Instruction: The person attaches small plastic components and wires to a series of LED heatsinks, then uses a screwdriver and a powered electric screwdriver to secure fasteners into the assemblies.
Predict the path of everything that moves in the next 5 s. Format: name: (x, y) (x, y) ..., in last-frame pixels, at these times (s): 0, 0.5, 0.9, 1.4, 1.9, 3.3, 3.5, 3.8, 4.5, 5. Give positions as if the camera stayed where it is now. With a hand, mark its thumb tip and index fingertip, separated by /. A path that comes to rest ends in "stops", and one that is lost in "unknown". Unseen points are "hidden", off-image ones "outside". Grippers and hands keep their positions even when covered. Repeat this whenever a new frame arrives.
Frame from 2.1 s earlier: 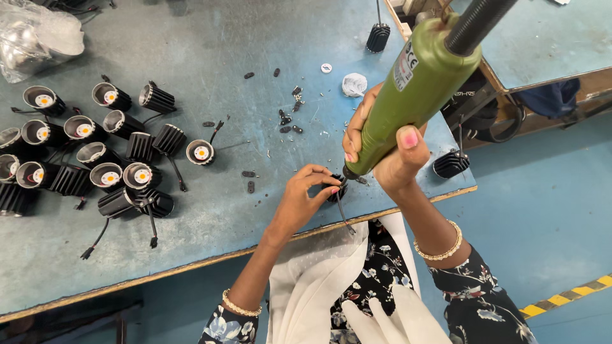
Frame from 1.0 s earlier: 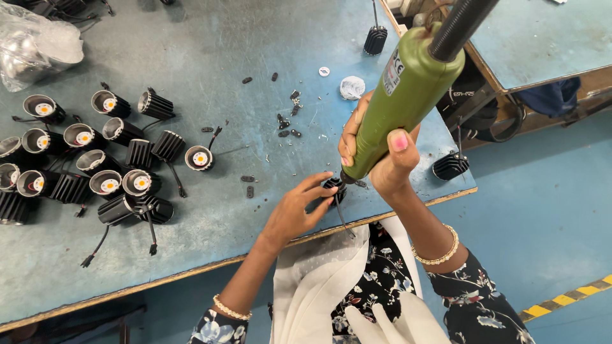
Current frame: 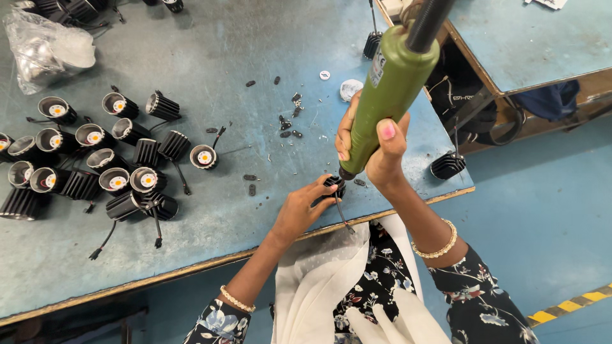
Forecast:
green electric screwdriver: (387, 97) (392, 93) (392, 95) (391, 96) (431, 80) (425, 57) stops
green-handled manual screwdriver: hidden hidden hidden hidden (401, 187) (455, 161) (492, 162) (425, 170) (409, 162) (387, 159)
right hand: (387, 122)/(358, 116) (393, 116)/(361, 111) (394, 119)/(361, 111) (397, 118)/(362, 107) (448, 109)/(391, 104) (446, 159)/(457, 156) (503, 162)/(516, 158) (444, 156)/(460, 148) (421, 150)/(438, 139) (385, 154)/(409, 149)

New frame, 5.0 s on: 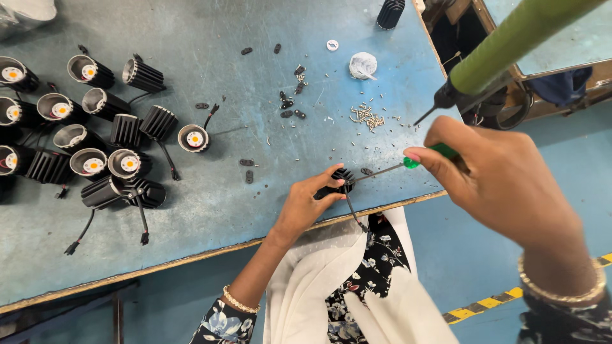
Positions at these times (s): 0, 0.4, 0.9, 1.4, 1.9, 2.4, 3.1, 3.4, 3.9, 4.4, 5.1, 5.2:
green-handled manual screwdriver: (411, 162) (401, 165) (400, 160) (382, 168) (407, 151) (385, 155) (361, 140) stops
black finned LED heatsink with wire: (337, 183) (336, 182) (337, 182) (338, 182) (339, 181) (339, 183) (329, 178) (335, 193) (329, 193) (331, 190) (335, 196) (334, 195)
left hand: (342, 197)/(336, 182) (341, 197)/(336, 182) (343, 198)/(341, 172) (344, 197)/(338, 181) (344, 197)/(337, 181) (343, 200)/(344, 158) (352, 192)/(326, 150) (346, 192)/(323, 168) (339, 206)/(331, 184) (338, 201)/(329, 177) (339, 205)/(332, 181) (340, 205)/(332, 180)
right hand: (411, 158)/(437, 152) (416, 180)/(414, 162) (436, 169)/(388, 165) (434, 166)/(382, 153) (426, 162)/(403, 139) (403, 169)/(401, 157) (365, 199)/(365, 186) (339, 184)/(332, 181) (343, 184)/(339, 181) (345, 188)/(341, 180) (346, 196)/(344, 187) (345, 196)/(344, 188)

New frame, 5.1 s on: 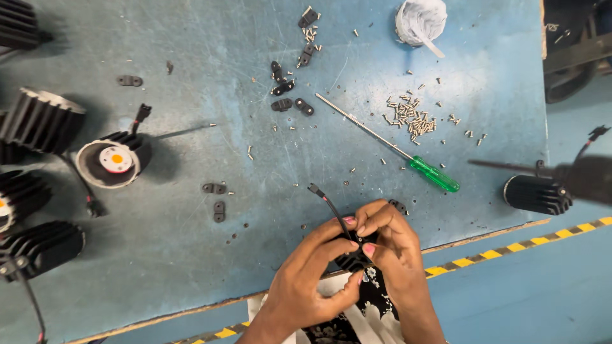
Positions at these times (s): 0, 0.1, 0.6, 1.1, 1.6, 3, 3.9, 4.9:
black finned LED heatsink with wire: (352, 254) (350, 253) (350, 248) (347, 246) (346, 246) (362, 263) (355, 260) (362, 275)
left hand: (359, 274)/(351, 242) (360, 274)/(353, 242) (367, 264)/(357, 238) (367, 261)/(356, 237) (367, 264)/(357, 239) (367, 131)/(374, 123) (290, 0)/outside (291, 4)/outside
right hand: (366, 248)/(365, 234) (365, 248)/(365, 234) (367, 249)/(368, 235) (365, 250)/(365, 236) (362, 249)/(366, 237) (381, 226)/(382, 223) (375, 222)/(372, 224) (386, 227)/(384, 226)

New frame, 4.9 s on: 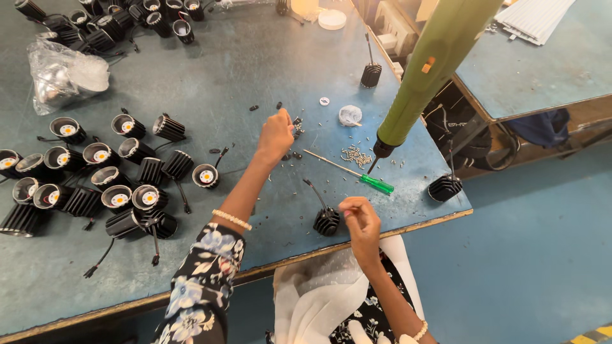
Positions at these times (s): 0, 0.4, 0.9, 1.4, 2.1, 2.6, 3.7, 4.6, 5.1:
green electric screwdriver: (430, 65) (456, 55) (500, 114) (521, 208) (509, 213) (483, 216) (467, 183) (435, 130) (423, 139)
left hand: (292, 128)/(288, 125) (311, 165)/(313, 168) (359, 258)/(357, 255) (382, 265)/(380, 261) (379, 257)/(369, 255) (365, 248)/(363, 242) (342, 237)/(353, 223) (326, 229)/(340, 209) (347, 230)/(333, 211)
right hand: (346, 211)/(343, 207) (424, 82)/(463, 44) (527, 138)/(458, 138) (592, 232)/(491, 209) (551, 232)/(488, 201) (503, 209)/(499, 225) (511, 187)/(447, 169) (413, 157)/(375, 140) (393, 165)/(363, 155)

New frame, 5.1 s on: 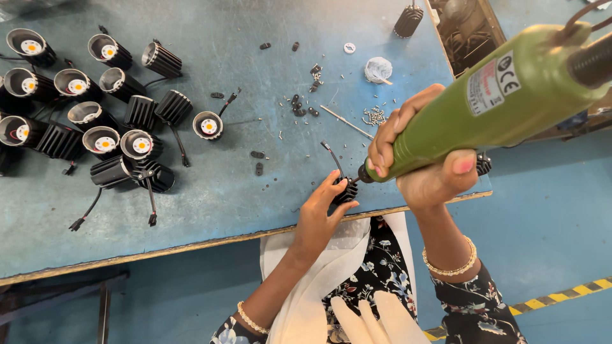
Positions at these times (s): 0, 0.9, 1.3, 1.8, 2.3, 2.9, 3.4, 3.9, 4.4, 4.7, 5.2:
green electric screwdriver: (469, 113) (467, 110) (467, 117) (468, 108) (470, 108) (470, 109) (471, 101) (461, 96) (439, 79) (465, 110) (459, 107)
left hand: (356, 204)/(344, 182) (354, 203)/(342, 188) (354, 203)/(342, 186) (355, 202)/(342, 182) (351, 189)/(350, 177) (352, 189)/(350, 183) (352, 205)/(344, 182) stops
right hand: (473, 155)/(409, 129) (476, 158)/(401, 134) (471, 164)/(399, 136) (485, 156)/(407, 131) (490, 157)/(410, 128) (488, 158)/(409, 130) (488, 146)/(410, 124) (478, 141)/(402, 127) (456, 114)/(393, 110) (480, 155)/(407, 135) (480, 152)/(401, 127)

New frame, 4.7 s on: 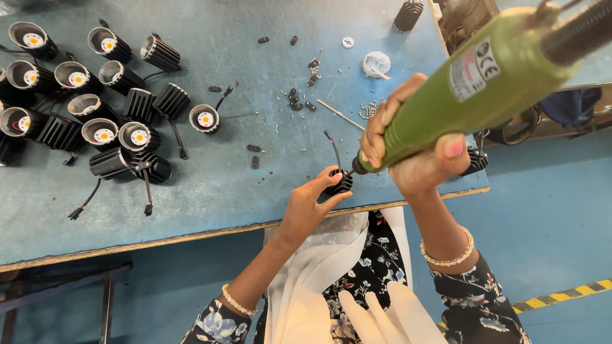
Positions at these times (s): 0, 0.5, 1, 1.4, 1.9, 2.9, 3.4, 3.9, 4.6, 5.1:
green electric screwdriver: (451, 97) (444, 94) (442, 92) (436, 91) (421, 85) (608, 109) (567, 112) (579, 109) (566, 111) (560, 108)
black finned LED heatsink with wire: (338, 183) (337, 182) (336, 182) (335, 181) (333, 182) (349, 207) (352, 215) (364, 223) (371, 238) (360, 221)
left hand: (347, 196)/(335, 178) (346, 195)/(335, 177) (346, 195)/(334, 176) (345, 193)/(332, 176) (345, 193)/(331, 173) (350, 222)/(340, 198) (358, 236)/(347, 213) (371, 244)/(357, 221) (381, 258)/(371, 240) (369, 243)/(357, 222)
right hand: (462, 141)/(396, 125) (462, 138)/(390, 117) (465, 143)/(387, 118) (454, 136)/(383, 117) (436, 113)/(378, 100) outside/(514, 128) (607, 142)/(494, 127) outside/(494, 132) outside/(489, 135) (609, 153)/(482, 135)

